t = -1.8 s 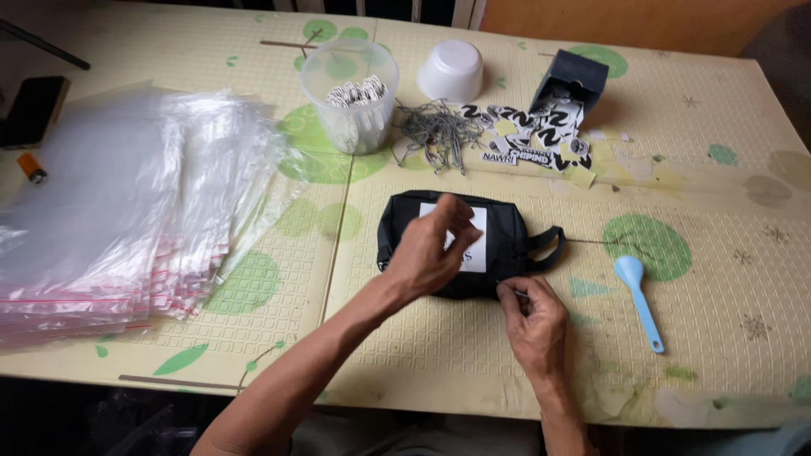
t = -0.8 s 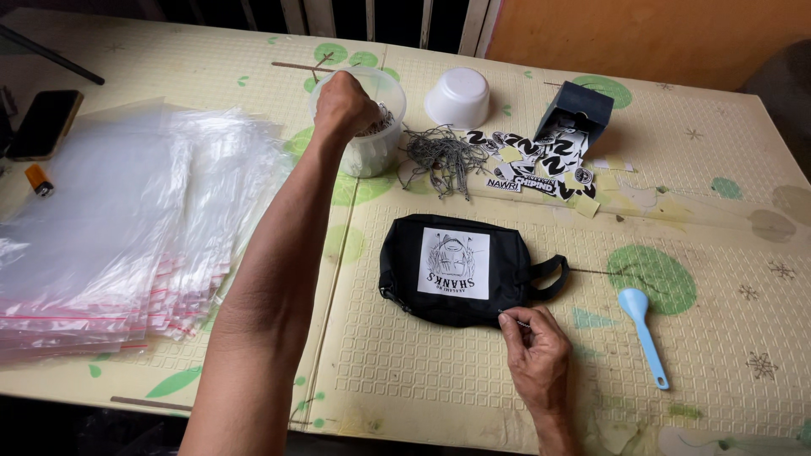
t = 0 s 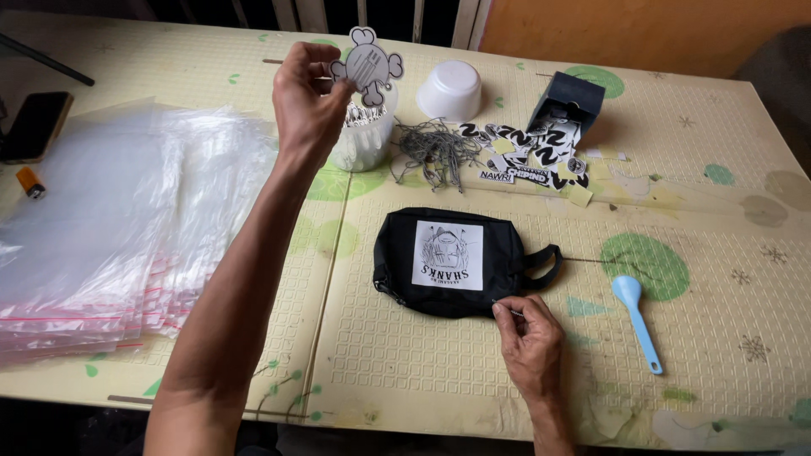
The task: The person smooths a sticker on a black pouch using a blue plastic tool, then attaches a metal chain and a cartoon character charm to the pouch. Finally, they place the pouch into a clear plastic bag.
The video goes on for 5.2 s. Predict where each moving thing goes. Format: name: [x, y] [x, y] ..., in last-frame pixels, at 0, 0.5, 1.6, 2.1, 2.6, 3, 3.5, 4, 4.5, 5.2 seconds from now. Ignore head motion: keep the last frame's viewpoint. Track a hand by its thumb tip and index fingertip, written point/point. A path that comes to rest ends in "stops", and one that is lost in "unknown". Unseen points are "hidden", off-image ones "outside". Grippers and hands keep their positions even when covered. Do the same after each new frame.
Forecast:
cartoon skull-and-crossbones charm: [367, 66] [477, 275] [476, 312] [487, 282] [497, 288] [500, 294] [499, 296] [500, 303] [500, 306] [495, 292]
left hand: [350, 83]/[337, 56] [450, 273]/[472, 258] [484, 355]/[496, 299] [475, 291]/[473, 290] [481, 298]/[479, 301] [480, 299]/[482, 305] [502, 306]/[499, 295] [499, 293]/[511, 290] [494, 297]/[506, 292] [498, 323]/[500, 305]
right hand: [499, 306]/[496, 309] [500, 302]/[499, 305] [504, 301]/[503, 304] [506, 303]/[505, 304] [510, 299]/[509, 299] [509, 299]/[507, 298] [512, 305]/[508, 301] stops

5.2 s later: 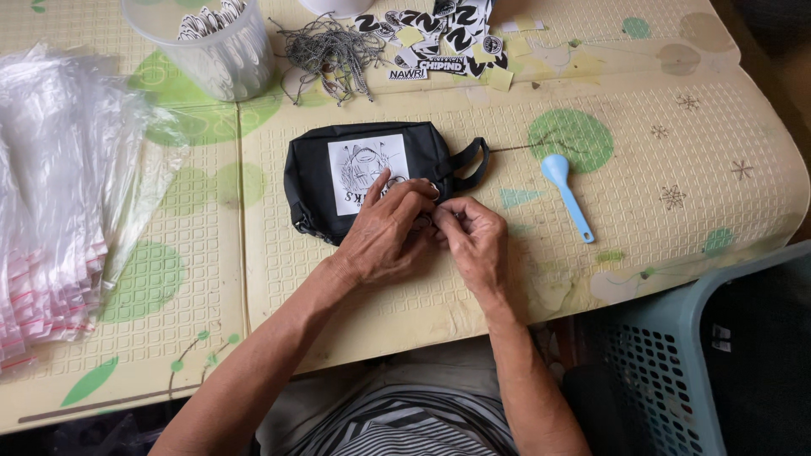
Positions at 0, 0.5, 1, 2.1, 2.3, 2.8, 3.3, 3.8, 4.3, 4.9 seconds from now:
right hand: [438, 211]/[435, 213] [445, 214]/[439, 217] [460, 209]/[445, 213] [438, 211]/[435, 213] [442, 212]/[440, 213] [436, 241]/[440, 233] [448, 222]/[448, 221] [443, 218]/[441, 216] [439, 219]/[446, 219] [437, 217]/[437, 218]

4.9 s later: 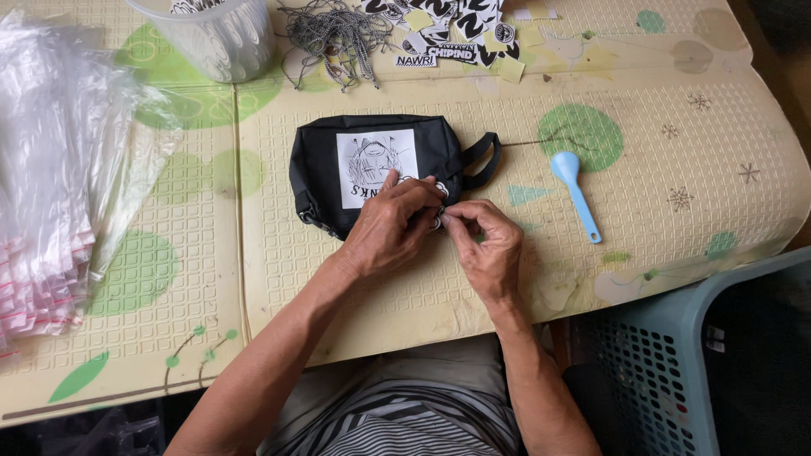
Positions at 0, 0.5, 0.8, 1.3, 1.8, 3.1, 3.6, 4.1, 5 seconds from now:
left hand: [436, 216]/[441, 210] [435, 216]/[440, 211] [437, 217]/[441, 212] [437, 216]/[438, 211] [437, 216]/[437, 214] [439, 217]/[437, 214] [438, 214]/[438, 216] [436, 219]/[437, 221] [432, 210]/[429, 192]

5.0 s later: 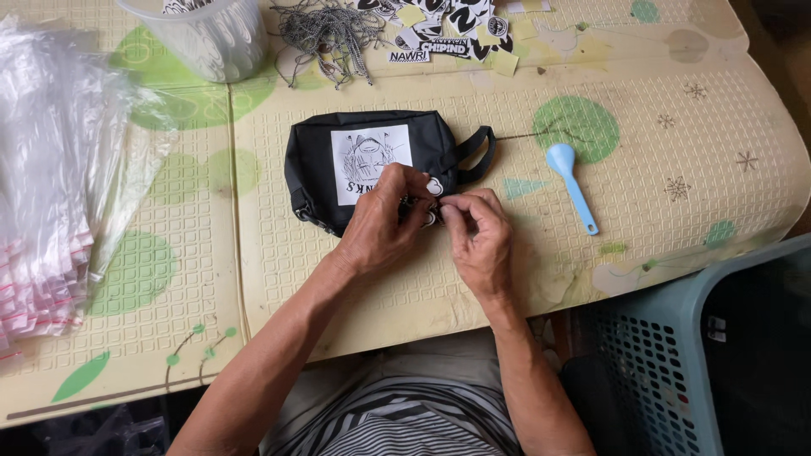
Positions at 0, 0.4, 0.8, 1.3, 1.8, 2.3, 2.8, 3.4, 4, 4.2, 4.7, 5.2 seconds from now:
black pouch with white label: [371, 170] [371, 170] [371, 170] [371, 170] [371, 170] [371, 170] [387, 172] [364, 162] [359, 157] stops
cartoon skull-and-crossbones charm: [421, 199] [420, 199] [421, 200] [421, 199] [421, 196] [426, 199] [436, 213] [420, 182] [417, 185] [416, 185] [419, 179] [420, 180]
small metal chain: [440, 206] [440, 216] [441, 218] [443, 220] hidden hidden hidden hidden [428, 192] [427, 192] [430, 185] [432, 204]
left hand: [427, 205]/[423, 187] [426, 205]/[421, 190] [428, 203]/[425, 193] [426, 203]/[426, 192] [428, 202]/[434, 199] [431, 202]/[434, 200] [428, 206]/[436, 206] [417, 199]/[421, 190] [423, 208]/[428, 192] [427, 205]/[429, 192] [427, 189]/[421, 188] [421, 191]/[415, 187]
right hand: [448, 205]/[445, 203] [440, 223]/[445, 219] [448, 221]/[450, 227] [442, 221]/[445, 220] [453, 226]/[451, 218] [463, 237]/[456, 241] [472, 222]/[458, 232] [423, 190]/[417, 191] [430, 182]/[428, 187] [430, 182]/[429, 185] [437, 181]/[438, 176] [432, 195]/[432, 193]

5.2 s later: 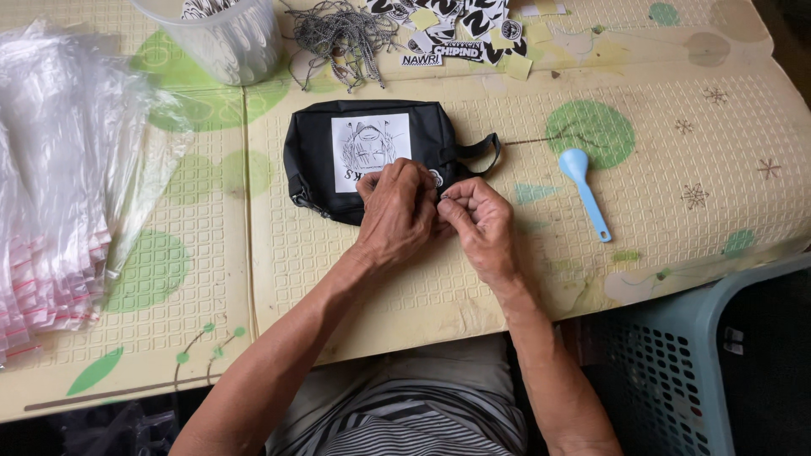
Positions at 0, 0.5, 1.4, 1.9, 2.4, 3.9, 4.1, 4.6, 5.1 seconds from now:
small metal chain: [442, 208] [443, 227] [442, 221] [441, 218] [439, 196] [438, 191] [436, 194] hidden hidden
left hand: [431, 196]/[426, 191] [434, 195]/[428, 194] [435, 193]/[430, 194] [436, 198]/[430, 195] [430, 202]/[426, 196] [432, 203]/[431, 191] [427, 201]/[426, 188] [413, 200]/[417, 185] [408, 196]/[413, 187]
right hand: [443, 200]/[443, 197] [456, 204]/[451, 195] [439, 222]/[433, 224] [446, 213]/[439, 216] [447, 190]/[439, 188] [445, 190]/[443, 197] [446, 189]/[445, 197] [451, 196]/[448, 204] [443, 210]/[445, 212]

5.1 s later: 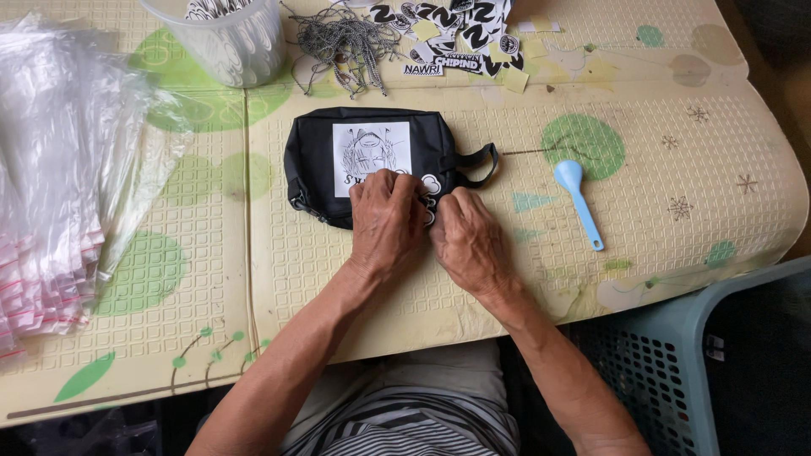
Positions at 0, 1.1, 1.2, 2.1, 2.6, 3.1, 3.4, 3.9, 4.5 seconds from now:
white NAWRI sticker: [422, 68] [422, 68] [422, 68] [431, 66] [427, 59] [367, 136] [353, 122] [355, 124] [360, 149]
left hand: [409, 203]/[415, 194] [382, 185]/[380, 175] [386, 186]/[375, 175] [368, 166]/[357, 151] [371, 152]/[355, 140] [355, 104]/[351, 108] [336, 99]/[339, 106] [334, 104]/[335, 111] [318, 106]/[307, 95]
right hand: [443, 217]/[445, 219] [456, 184]/[455, 203] [474, 143]/[474, 158] [441, 73]/[445, 87] [422, 58]/[417, 36] [351, 120]/[348, 109] [358, 122]/[356, 103] [362, 118]/[364, 106] [378, 143]/[369, 141]

